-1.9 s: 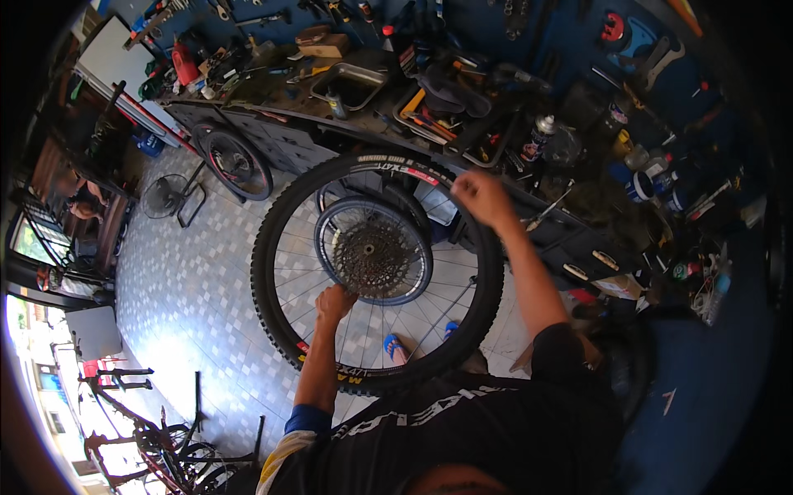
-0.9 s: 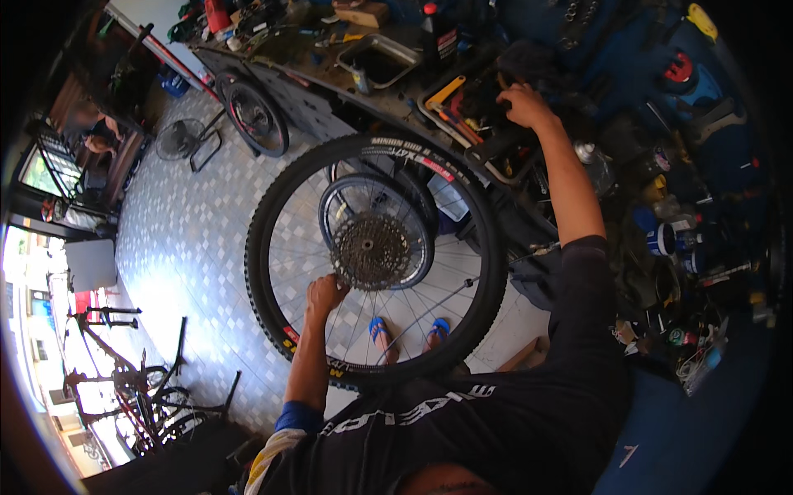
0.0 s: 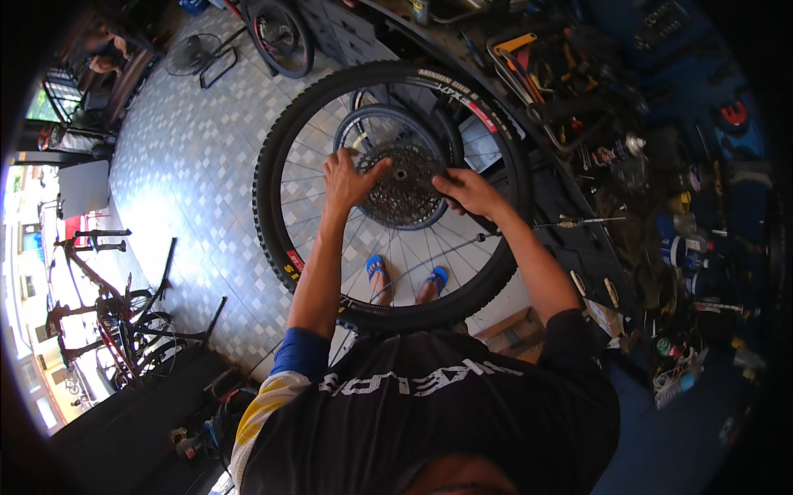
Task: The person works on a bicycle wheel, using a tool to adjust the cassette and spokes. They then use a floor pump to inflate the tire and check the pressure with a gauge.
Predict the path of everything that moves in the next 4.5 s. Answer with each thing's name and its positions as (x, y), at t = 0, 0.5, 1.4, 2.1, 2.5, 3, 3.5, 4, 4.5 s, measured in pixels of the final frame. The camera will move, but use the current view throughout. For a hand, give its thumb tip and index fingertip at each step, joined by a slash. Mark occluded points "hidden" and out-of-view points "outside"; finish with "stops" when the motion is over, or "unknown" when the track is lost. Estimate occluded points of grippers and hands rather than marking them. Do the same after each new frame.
adjustable wrench with dark red handle: (446, 193) (448, 184) (438, 191) (439, 192) (447, 184) (440, 181) (437, 186) (437, 210) (393, 223)
left hand: (389, 166)/(349, 153) (401, 175)/(367, 146) (378, 160)/(364, 145) (377, 161)/(363, 145) (397, 166)/(369, 141) (402, 176)/(370, 140) stops
right hand: (433, 182)/(434, 191) (426, 181)/(436, 189) (416, 181)/(426, 177) (417, 183)/(428, 184) (425, 178)/(440, 181) (413, 176)/(429, 185) (408, 179)/(422, 188) (439, 210)/(436, 227) (383, 230)/(379, 244)

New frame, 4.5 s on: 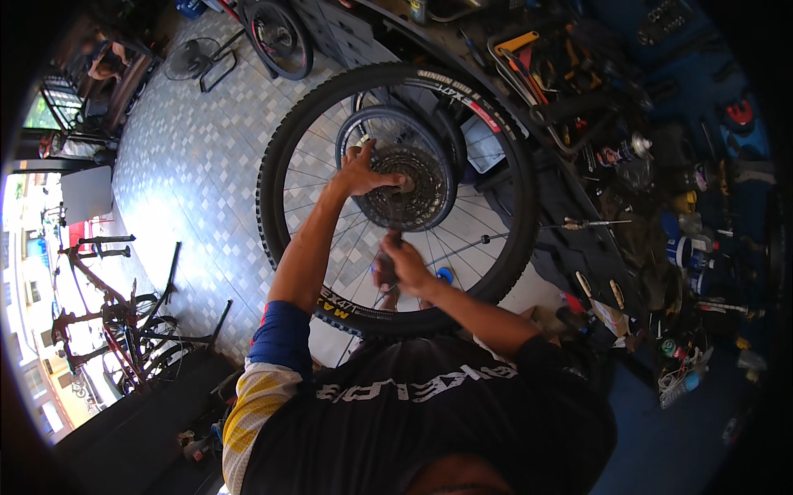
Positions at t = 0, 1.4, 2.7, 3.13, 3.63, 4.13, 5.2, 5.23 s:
adjustable wrench with dark red handle: (395, 229) (431, 224) (434, 217) (399, 229) (448, 192) (390, 226) (453, 203) (451, 204)
right hand: (386, 236)/(382, 250) (428, 229)/(427, 233) (432, 231)/(431, 228) (390, 245)/(392, 235) (452, 209)/(450, 200) (382, 244)/(380, 236) (463, 209)/(462, 214) (460, 212)/(459, 216)

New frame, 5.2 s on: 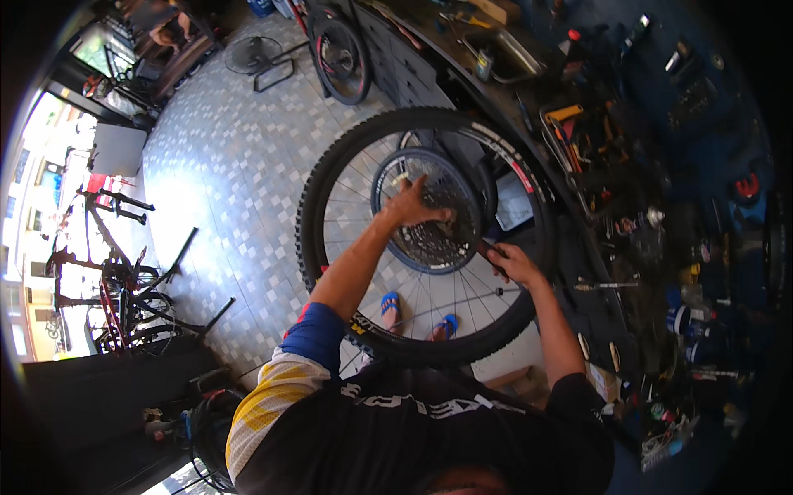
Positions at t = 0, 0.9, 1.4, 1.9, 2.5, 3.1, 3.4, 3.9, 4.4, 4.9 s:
adjustable wrench with dark red handle: (480, 245) (464, 253) (455, 257) (429, 260) (480, 235) (468, 253) (467, 253) (453, 258) (454, 260) (460, 257)
right hand: (487, 253)/(484, 258) (467, 262)/(466, 267) (454, 269)/(450, 273) (425, 270)/(422, 276) (484, 246)/(482, 245) (467, 260)/(467, 264) (468, 261)/(466, 264) (448, 270)/(448, 272) (449, 268)/(448, 273) (458, 264)/(456, 271)

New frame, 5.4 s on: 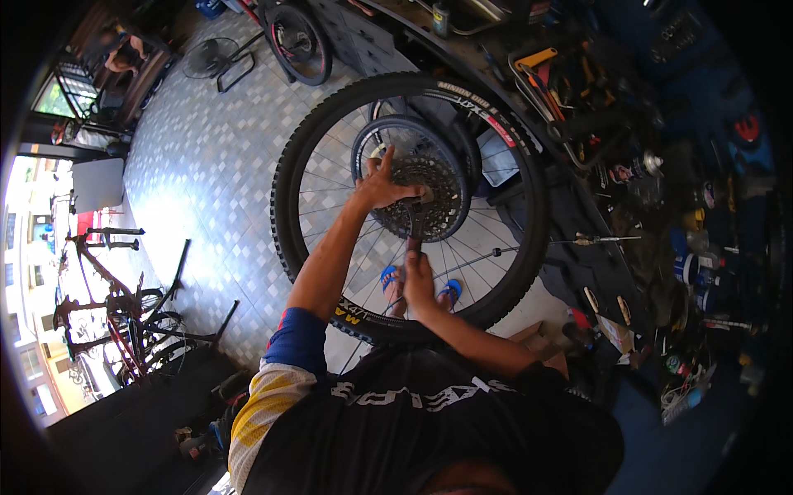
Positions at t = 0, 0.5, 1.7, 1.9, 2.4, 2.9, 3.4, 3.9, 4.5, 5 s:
adjustable wrench with dark red handle: (415, 239) (458, 212) (456, 219) (455, 221) (413, 237) (453, 220) (413, 236) (457, 219) (428, 236) (443, 231)
right hand: (410, 251)/(405, 259) (468, 227)/(467, 230) (459, 232)/(460, 238) (460, 231)/(461, 238) (407, 245)/(402, 252) (457, 234)/(460, 242) (408, 246)/(404, 251) (461, 231)/(464, 236) (426, 247)/(426, 254) (443, 240)/(444, 247)

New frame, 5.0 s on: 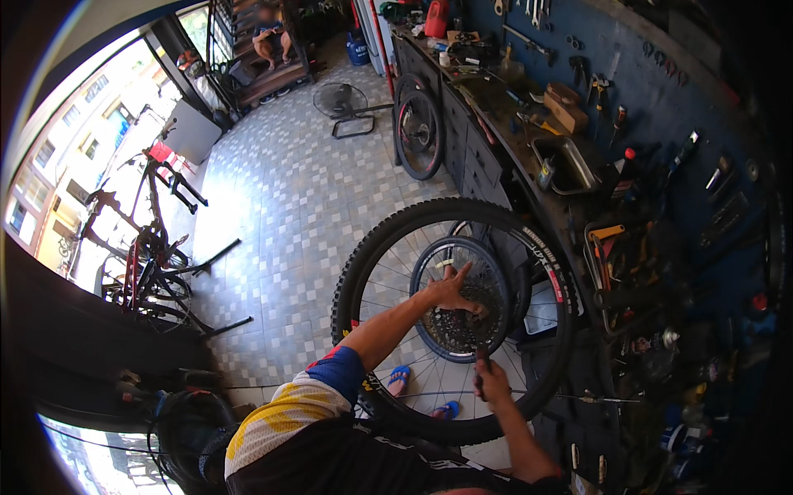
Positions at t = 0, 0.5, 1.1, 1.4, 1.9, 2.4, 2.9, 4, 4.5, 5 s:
adjustable wrench with dark red handle: (481, 351) (476, 352) (447, 346) (456, 348) (491, 343) (451, 345) (491, 344) (481, 348) (462, 349) (490, 345)
right hand: (478, 359)/(475, 365) (467, 363)/(464, 365) (438, 351)/(434, 354) (446, 357)/(442, 358) (494, 351)/(490, 361) (444, 354)/(436, 357) (492, 354)/(487, 365) (480, 358)/(475, 367) (454, 360)/(449, 365) (490, 355)/(488, 364)

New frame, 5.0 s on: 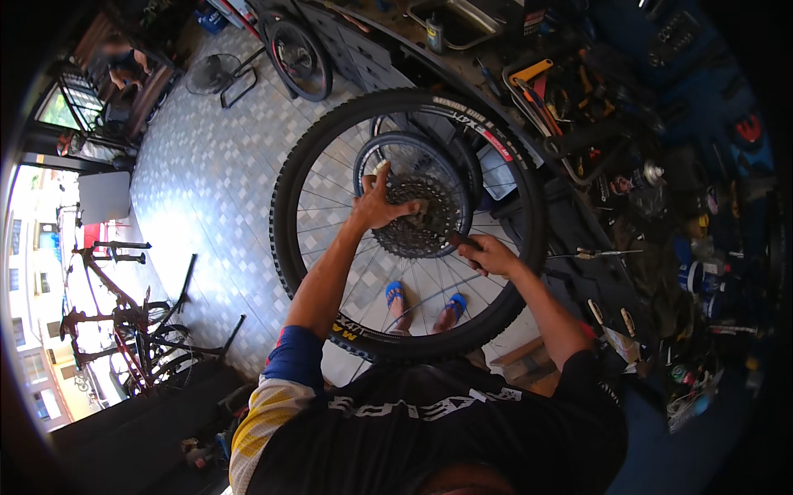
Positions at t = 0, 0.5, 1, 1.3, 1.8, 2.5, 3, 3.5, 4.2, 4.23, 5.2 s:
adjustable wrench with dark red handle: (452, 238) (407, 256) (458, 233) (450, 240) (446, 241) (455, 236) (455, 236) (454, 235) (453, 236) (452, 236) (458, 229)
right hand: (457, 249)/(461, 258) (399, 268)/(397, 276) (460, 243)/(463, 252) (457, 248)/(458, 262) (453, 253)/(455, 265) (459, 244)/(461, 254) (461, 245)/(463, 255) (460, 244)/(460, 252) (459, 243)/(461, 256) (459, 243)/(461, 256) (464, 232)/(471, 242)

